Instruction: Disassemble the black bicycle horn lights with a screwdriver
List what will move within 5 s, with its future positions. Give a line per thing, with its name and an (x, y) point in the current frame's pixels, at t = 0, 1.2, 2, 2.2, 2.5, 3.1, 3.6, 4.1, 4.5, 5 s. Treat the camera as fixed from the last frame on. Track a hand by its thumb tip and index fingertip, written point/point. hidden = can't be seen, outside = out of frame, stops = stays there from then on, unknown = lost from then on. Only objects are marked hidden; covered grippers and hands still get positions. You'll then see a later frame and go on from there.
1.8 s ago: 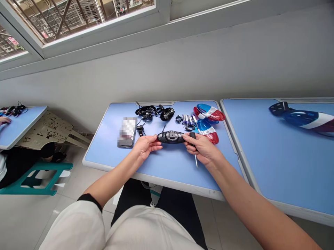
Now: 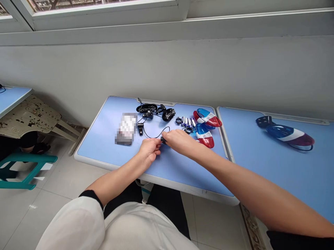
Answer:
black oval horn base with wired button: (163, 140) (173, 137) (175, 131) (173, 130) (168, 131) (168, 131) (169, 134) (167, 132) (166, 131) (164, 129)
black-handled screwdriver: hidden (187, 129) (202, 135) (195, 134) (195, 128) (178, 135) (177, 136) (177, 141) (191, 133) (185, 121)
blue and silver battery: hidden hidden (174, 129) (172, 129) (165, 131) (167, 131) (167, 135) (171, 137) (180, 126) (181, 119)
left hand: (163, 142)/(159, 142) (169, 144)/(167, 132) (173, 126)/(176, 130) (171, 124)/(177, 132) (169, 121)/(175, 129) (170, 121)/(170, 132) (173, 124)/(171, 135) unknown
right hand: (168, 140)/(165, 140) (181, 127)/(180, 126) (185, 128)/(186, 127) (180, 128)/(183, 126) (181, 126)/(181, 125) (171, 134)/(169, 133) (169, 138)/(169, 137) (174, 141)/(167, 137) (181, 131)/(178, 131) (180, 124)/(181, 119)

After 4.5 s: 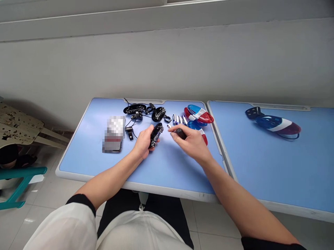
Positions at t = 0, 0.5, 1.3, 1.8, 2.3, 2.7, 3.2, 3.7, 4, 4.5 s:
black-handled screwdriver: (182, 135) (175, 121) (172, 139) (173, 146) (171, 145) (171, 144) (173, 145) (172, 146) (173, 148) (194, 116)
blue and silver battery: (170, 128) (171, 119) stops
blue and silver battery: hidden hidden hidden hidden hidden hidden (165, 133) (164, 135) (165, 136) (181, 122)
right hand: (171, 134)/(168, 134) (170, 124)/(171, 119) (160, 140)/(161, 132) (161, 132)/(166, 131) (162, 131)/(167, 132) (166, 133)/(171, 132) (168, 137)/(170, 133) (166, 132)/(170, 134) (168, 135)/(168, 132) (179, 122)/(186, 122)

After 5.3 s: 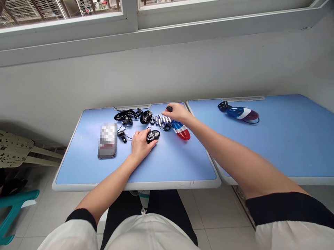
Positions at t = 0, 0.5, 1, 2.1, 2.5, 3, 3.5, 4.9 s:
black oval horn base with wired button: (151, 137) (146, 129) (142, 125) stops
black-handled screwdriver: (170, 109) (225, 116) (226, 123) (261, 116) (298, 137) (245, 146) (194, 158) (181, 141)
assembled horn light with red-white-blue cover and black base: (243, 114) (243, 114) (243, 114) (249, 116) (257, 129) (211, 149) (161, 161) (153, 150)
left hand: (154, 140)/(150, 131) (149, 133)/(145, 124) (144, 129)/(142, 120) (177, 147)/(182, 142) (189, 155)/(193, 150) (189, 139)/(196, 149) (159, 168)/(161, 152) (154, 161)/(152, 144)
right hand: (163, 114)/(168, 115) (211, 121)/(215, 122) (213, 128)/(217, 128) (243, 121)/(259, 115) (259, 128)/(262, 130) (220, 158)/(212, 145) (179, 165)/(174, 154) (173, 134)/(182, 144)

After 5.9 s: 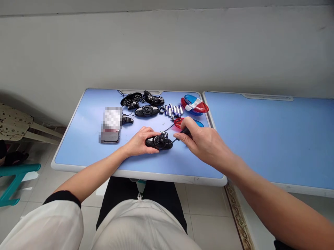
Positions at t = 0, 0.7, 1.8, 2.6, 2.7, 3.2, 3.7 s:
black-handled screwdriver: (183, 134) (185, 134) (185, 137) (186, 139) (190, 138) (158, 134) (151, 132)
left hand: (159, 153)/(163, 136) (159, 153)/(160, 138) (159, 154)/(159, 137) (158, 154)/(157, 138) (158, 154)/(157, 138) stops
right hand: (174, 133)/(185, 134) (175, 134)/(185, 136) (175, 137)/(184, 137) (180, 139)/(184, 140) (186, 140)/(188, 139) (154, 136)/(155, 137) (151, 135)/(149, 134)

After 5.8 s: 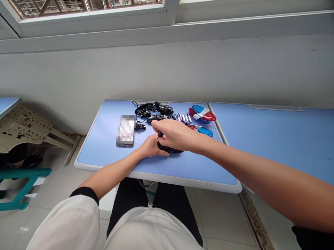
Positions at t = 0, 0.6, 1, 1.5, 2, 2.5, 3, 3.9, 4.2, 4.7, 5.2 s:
black-handled screwdriver: (161, 134) (163, 134) (163, 134) (162, 133) (163, 133) (183, 125) (189, 130) (189, 130) (189, 131) (184, 132) (184, 130)
right hand: (160, 136)/(156, 135) (160, 135)/(161, 136) (161, 135)/(159, 135) (156, 136)/(161, 135) (161, 135)/(161, 136) (179, 127)/(182, 126) (186, 133)/(190, 132) (184, 134)/(189, 134) (184, 134)/(189, 134) (183, 136)/(188, 136) (181, 133)/(185, 132)

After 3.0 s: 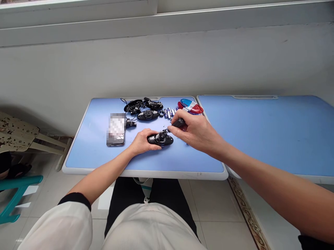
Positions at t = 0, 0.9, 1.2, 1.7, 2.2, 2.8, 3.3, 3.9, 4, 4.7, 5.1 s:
right hand: (173, 128)/(177, 127) (172, 129)/(176, 129) (172, 130)/(176, 129) (170, 132)/(175, 131) (168, 129)/(172, 127) (170, 129)/(173, 127) (171, 131)/(172, 127) (167, 126)/(173, 125) (171, 128)/(170, 123) (170, 128)/(170, 124) (174, 130)/(174, 127)

